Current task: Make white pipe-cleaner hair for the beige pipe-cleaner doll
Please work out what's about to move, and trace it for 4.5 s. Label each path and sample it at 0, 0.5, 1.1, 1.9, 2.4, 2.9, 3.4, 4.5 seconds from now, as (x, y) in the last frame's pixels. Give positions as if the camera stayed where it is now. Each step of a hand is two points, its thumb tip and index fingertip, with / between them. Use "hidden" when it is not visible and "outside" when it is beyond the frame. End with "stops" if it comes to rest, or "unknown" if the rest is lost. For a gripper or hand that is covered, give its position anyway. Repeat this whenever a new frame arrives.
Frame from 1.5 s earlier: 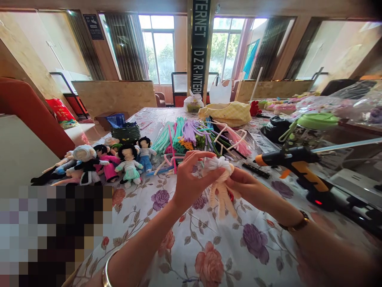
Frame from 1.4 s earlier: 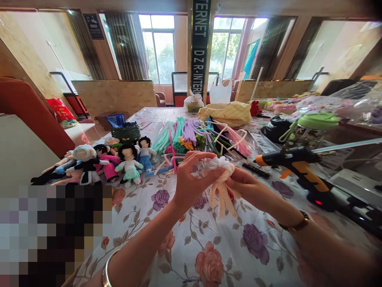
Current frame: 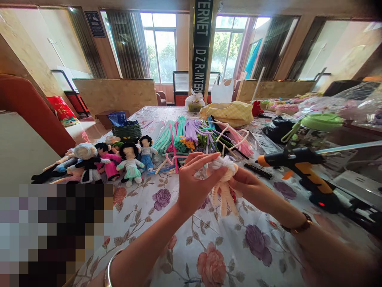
beige pipe-cleaner doll with white hair: (224, 179) (225, 178) (224, 179) (225, 173) (225, 173) (225, 172) (225, 172) (229, 169)
left hand: (226, 169)/(222, 155) (226, 169)/(222, 154) (226, 169)/(222, 155) (222, 163)/(221, 153) (222, 162)/(223, 153) (220, 160)/(222, 152) (223, 162)/(223, 156) (231, 176)/(227, 159)
right hand: (227, 181)/(218, 174) (227, 181)/(219, 176) (227, 181)/(219, 176) (229, 176)/(228, 156) (231, 177)/(228, 159) (231, 175)/(228, 156) (232, 175)/(229, 160) (239, 176)/(236, 163)

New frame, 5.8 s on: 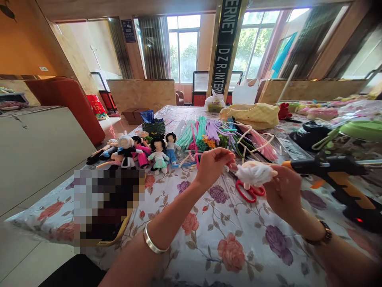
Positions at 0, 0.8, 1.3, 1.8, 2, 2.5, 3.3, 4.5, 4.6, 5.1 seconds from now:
beige pipe-cleaner doll with white hair: (254, 174) (236, 159) (238, 163) (251, 168) (250, 168) (249, 169) (249, 170) (239, 171) stops
left hand: (239, 154)/(234, 159) (251, 165)/(252, 164) (252, 170)/(248, 170) (251, 177)/(255, 170) (243, 174)/(250, 159) (239, 174)/(246, 155) (233, 174)/(246, 155) (222, 164)/(244, 154) (223, 165)/(244, 153) (225, 165)/(248, 155)
right hand: (260, 179)/(261, 168) (240, 164)/(247, 145) (260, 158)/(257, 146) (263, 161)/(257, 157) (265, 163)/(259, 160) (262, 165)/(258, 160) (272, 158)/(260, 163) (256, 174)/(254, 178) (260, 172)/(254, 174) (260, 172)/(254, 179)

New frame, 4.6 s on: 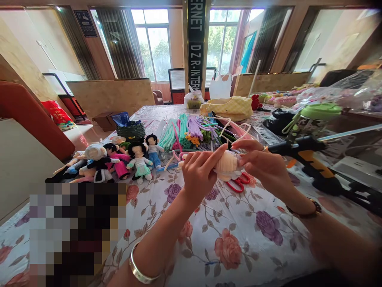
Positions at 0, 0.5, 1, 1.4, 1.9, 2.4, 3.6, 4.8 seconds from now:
beige pipe-cleaner doll with white hair: (224, 166) (225, 167) (226, 168) (227, 164) (221, 159) (231, 169) (232, 167) (227, 170)
left hand: (208, 162)/(226, 147) (210, 162)/(231, 148) (210, 163)/(232, 147) (212, 164)/(226, 147) (243, 162)/(235, 160) (242, 162)/(240, 167) (238, 163)/(235, 160) (220, 150)/(230, 158)
right hand: (244, 164)/(239, 167) (244, 164)/(240, 172) (243, 165)/(242, 173) (255, 158)/(241, 159) (242, 158)/(236, 141) (236, 162)/(230, 147) (236, 165)/(237, 147) (240, 152)/(231, 149)

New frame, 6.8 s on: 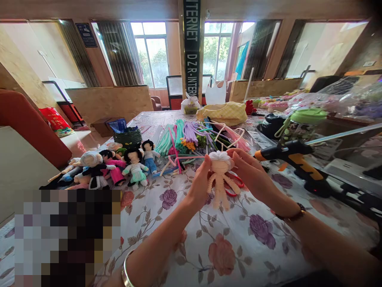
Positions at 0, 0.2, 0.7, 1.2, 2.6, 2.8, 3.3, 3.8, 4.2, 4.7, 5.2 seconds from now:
beige pipe-cleaner doll with white hair: (220, 175) (216, 171) (213, 168) (220, 162) (213, 159) (208, 156) (191, 148) (195, 142) (203, 138) (200, 146) (168, 145)
left hand: (210, 153)/(227, 158) (202, 150)/(224, 155) (199, 151)/(220, 155) (209, 153)/(218, 153) (204, 152)/(208, 151) (199, 150)/(203, 150) (178, 144)/(181, 144) (186, 135)/(188, 136) (196, 129)/(194, 128) (192, 139)/(191, 139) (155, 141)/(158, 142)
right hand: (233, 154)/(226, 156) (233, 153)/(222, 155) (220, 165)/(215, 167) (226, 159)/(225, 161) (233, 157)/(228, 157) (245, 153)/(244, 154) (226, 177)/(224, 176) (179, 240)/(158, 220) (146, 248)/(122, 252) (174, 205)/(160, 192) (205, 174)/(209, 176)

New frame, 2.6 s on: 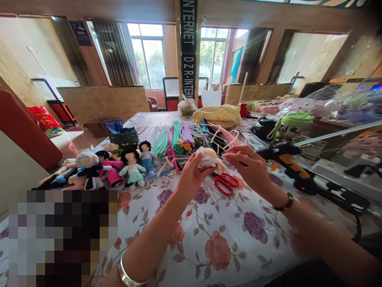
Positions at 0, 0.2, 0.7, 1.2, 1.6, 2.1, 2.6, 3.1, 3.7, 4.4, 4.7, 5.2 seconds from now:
beige pipe-cleaner doll with white hair: (209, 159) (205, 157) (188, 149) (193, 143) (200, 139) (198, 147) (166, 146) (143, 148) (131, 150) (113, 154) (108, 157) (114, 157)
left hand: (201, 153)/(205, 152) (197, 151)/(200, 151) (175, 145)/(179, 145) (184, 137)/(186, 138) (193, 130)/(192, 130) (190, 140)/(188, 140) (153, 142)/(156, 143) (131, 147)/(133, 145) (110, 150)/(120, 148) (89, 157)/(102, 154) (79, 162)/(94, 158) (87, 161)/(101, 158)
right hand: (229, 158)/(223, 157) (240, 153)/(238, 154) (222, 177)/(220, 176) (178, 236)/(158, 218) (145, 246)/(121, 251) (172, 204)/(159, 191) (202, 174)/(205, 176) (208, 160)/(208, 158) (208, 149)/(207, 148) (198, 146)/(198, 148) (164, 143)/(161, 145) (152, 151)/(152, 147)

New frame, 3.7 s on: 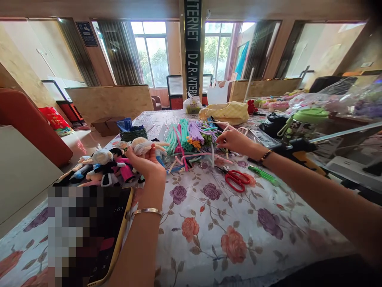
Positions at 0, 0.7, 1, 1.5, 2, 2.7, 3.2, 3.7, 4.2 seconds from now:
beige pipe-cleaner doll with white hair: (145, 147) (129, 151) (124, 153) (128, 153) (129, 153) (144, 147) (195, 144) (215, 150) (228, 155)
long white pipe cleaner: hidden hidden hidden hidden hidden (201, 146) (243, 141) (245, 154) (262, 162)
left hand: (127, 146)/(135, 144) (107, 154)/(119, 151) (98, 157)/(112, 154) (105, 157)/(117, 155) (106, 157)/(119, 156) (128, 149)/(136, 145) (183, 138)/(187, 135) (208, 148)/(208, 136) (225, 165)/(220, 146)
right hand: (219, 146)/(217, 145) (209, 142)/(209, 145) (175, 140)/(171, 142) (162, 148)/(161, 144) unknown

